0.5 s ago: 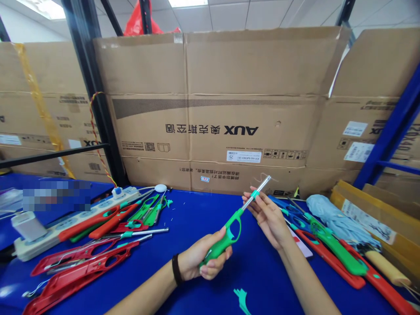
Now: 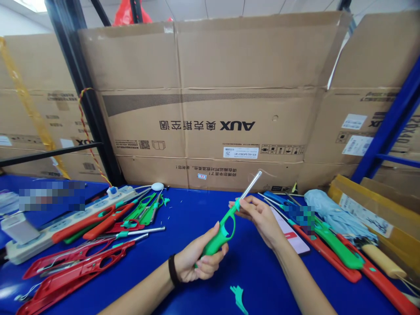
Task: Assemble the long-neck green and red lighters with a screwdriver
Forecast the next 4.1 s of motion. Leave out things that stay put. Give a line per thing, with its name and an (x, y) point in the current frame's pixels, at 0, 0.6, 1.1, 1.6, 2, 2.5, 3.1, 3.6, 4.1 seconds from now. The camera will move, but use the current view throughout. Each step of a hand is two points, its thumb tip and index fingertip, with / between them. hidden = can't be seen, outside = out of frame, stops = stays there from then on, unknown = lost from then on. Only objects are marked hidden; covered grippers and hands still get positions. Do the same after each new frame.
green long-neck lighter: (228, 225) (225, 226) (223, 222) (221, 221) (212, 216) (201, 228) (210, 229) stops
black and yellow screwdriver: hidden hidden hidden hidden hidden (255, 218) (254, 213) (254, 190) (252, 192)
left hand: (218, 221)/(224, 250) (216, 220)/(222, 251) (216, 215)/(218, 245) (209, 212)/(220, 242) (209, 224)/(210, 225) (196, 219)/(191, 238) (181, 194)/(178, 198) (181, 201)/(179, 197) unknown
right hand: (240, 200)/(240, 206) (236, 204)/(226, 201) (231, 202)/(225, 200) (228, 204)/(221, 203) (241, 198)/(236, 195) (256, 203)/(256, 202) (256, 217)/(258, 210) (255, 196)/(263, 184) (254, 196)/(261, 186)

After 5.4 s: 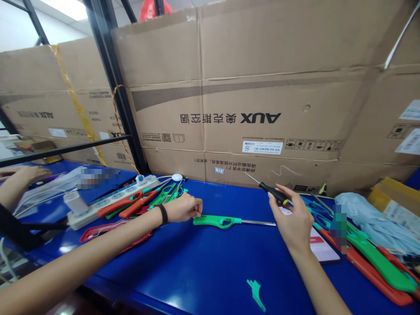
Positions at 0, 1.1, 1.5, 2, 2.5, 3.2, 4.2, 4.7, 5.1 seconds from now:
green long-neck lighter: (226, 222) (226, 222) (226, 222) (226, 223) (225, 224) (225, 223) (226, 224) (224, 225) (227, 233)
black and yellow screwdriver: (271, 191) (269, 196) (247, 186) (200, 188) (197, 191) (197, 192) (198, 191) (197, 193) (193, 197)
left hand: (198, 214)/(199, 217) (200, 214)/(199, 214) (202, 207)/(203, 212) (200, 232)/(197, 218) (202, 232)/(199, 218) (202, 232)/(199, 218) (201, 231)/(200, 218) (202, 231)/(200, 218) (204, 238)/(202, 225)
right hand: (273, 194)/(277, 184) (270, 193)/(282, 183) (249, 185)/(259, 173) (199, 182)/(202, 168) (197, 185)/(199, 170) (196, 187)/(198, 173) (197, 186)/(198, 173) (203, 178)/(194, 176) (196, 183)/(191, 188)

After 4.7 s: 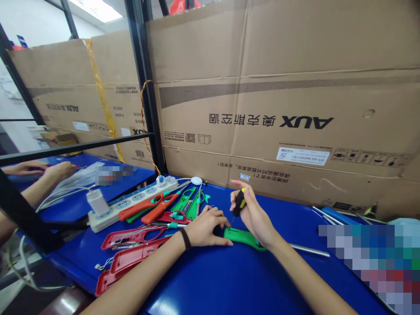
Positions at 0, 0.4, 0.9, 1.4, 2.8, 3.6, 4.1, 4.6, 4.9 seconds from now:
green long-neck lighter: (257, 243) (263, 254) (268, 268) (263, 268) (262, 264) (260, 256) (261, 259) (268, 270) (271, 270)
black and yellow screwdriver: (238, 205) (237, 211) (236, 216) (237, 214) (241, 209) (238, 210) (232, 213) (235, 220) (237, 216)
left hand: (234, 248)/(229, 231) (238, 258)/(232, 240) (238, 260)/(239, 241) (236, 257)/(234, 242) (237, 259)/(236, 240) (234, 253)/(232, 236) (234, 251)/(235, 235) (237, 262)/(237, 244) (237, 261)/(240, 241)
right hand: (246, 187)/(232, 183) (241, 194)/(233, 199) (236, 200)/(230, 212) (239, 198)/(239, 201) (237, 197)/(236, 199) (243, 191)/(234, 198) (235, 197)/(225, 201) (234, 201)/(219, 209) (233, 207)/(235, 203)

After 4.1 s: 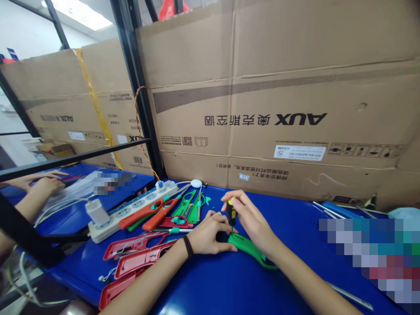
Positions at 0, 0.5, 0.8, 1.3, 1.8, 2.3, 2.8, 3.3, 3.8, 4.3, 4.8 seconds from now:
green long-neck lighter: (265, 257) (273, 269) (276, 268) (274, 266) (275, 264) (275, 264) (276, 265) (275, 266) (273, 276) (277, 268) (277, 266)
black and yellow screwdriver: (232, 214) (236, 221) (238, 217) (234, 217) (232, 222) (234, 224) (241, 223) (239, 208) (240, 214) (238, 218) (242, 221)
left hand: (237, 252)/(238, 236) (242, 262)/(240, 245) (241, 261)/(243, 241) (242, 261)/(240, 241) (240, 259)/(238, 242) (241, 259)/(235, 245) (241, 260)/(241, 240) (241, 231)/(241, 234) (243, 255)/(250, 236) stops
right hand: (234, 198)/(225, 203) (233, 202)/(219, 211) (233, 208)/(235, 204) (230, 220)/(221, 213) (237, 230)/(226, 224) (232, 233)/(223, 219) (215, 204)/(242, 209) (223, 210)/(228, 200) (235, 209)/(238, 207) (223, 196)/(227, 204) (226, 206)/(249, 210)

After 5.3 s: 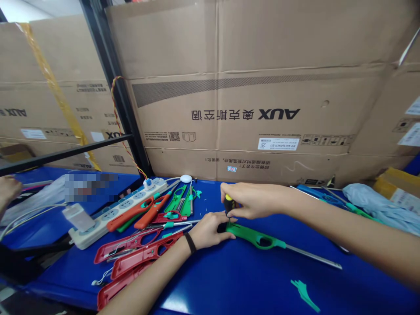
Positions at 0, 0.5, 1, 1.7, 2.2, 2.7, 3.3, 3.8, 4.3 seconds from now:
green long-neck lighter: (263, 241) (263, 240) (262, 237) (262, 231) (254, 229) (256, 229) (250, 229) (258, 226) (253, 232)
black and yellow screwdriver: (229, 207) (236, 211) (236, 207) (241, 214) (228, 205) (229, 201) (226, 201) (228, 200) (276, 159)
left hand: (236, 238)/(238, 223) (237, 239)/(239, 223) (238, 239)/(238, 223) (236, 238)/(236, 228) (237, 238)/(235, 224) (238, 238)/(234, 225) (237, 240)/(233, 228) (237, 240)/(234, 227) (231, 251)/(219, 238)
right hand: (234, 214)/(228, 206) (219, 201)/(233, 202) (231, 210)/(231, 207) (238, 223)/(235, 211) (210, 195)/(212, 187) (207, 191)/(210, 185) (217, 177)/(213, 184) (218, 190)/(218, 190) (294, 129)/(283, 160)

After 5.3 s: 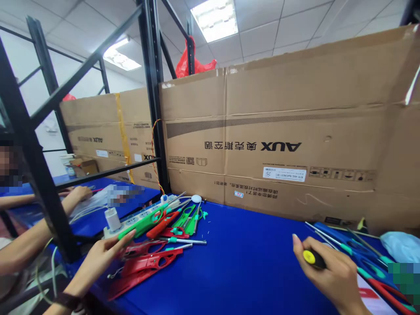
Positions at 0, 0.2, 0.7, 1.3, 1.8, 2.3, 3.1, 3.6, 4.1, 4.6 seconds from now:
green long-neck lighter: (141, 227) (146, 224) (157, 223) stops
black and yellow screwdriver: (314, 259) (310, 264) (305, 265) (303, 269) (301, 268) (298, 268) (295, 262) (305, 267) (296, 267) (291, 273)
empty red lighter shell half: (143, 272) (143, 272) (158, 262) (168, 277) (171, 272) (221, 298) (260, 261) (257, 263) stops
red lighter shell half with metal neck and wires: (151, 259) (151, 259) (164, 254) (174, 270) (177, 264) (226, 281) (278, 239) (276, 244) stops
small clear lighter gas tank: (134, 257) (134, 257) (134, 257) (134, 257) (134, 257) (134, 257) (134, 257) (134, 257) (138, 272) (230, 245)
left hand: (140, 232)/(124, 253) (142, 231)/(127, 251) (159, 258)/(164, 244) (161, 288)/(173, 264) (170, 281)/(177, 261) (216, 314)/(225, 277) (259, 302)/(266, 259) (164, 229)/(162, 228) (137, 275)/(137, 269) (232, 247)/(227, 243)
right hand: (297, 240)/(306, 259) (292, 246)/(302, 262) (287, 251)/(298, 266) (284, 255)/(296, 269) (283, 259)/(292, 270) (280, 257)/(291, 270) (285, 255)/(280, 247) (289, 260)/(292, 265) (280, 262)/(279, 264) (274, 267)/(269, 263)

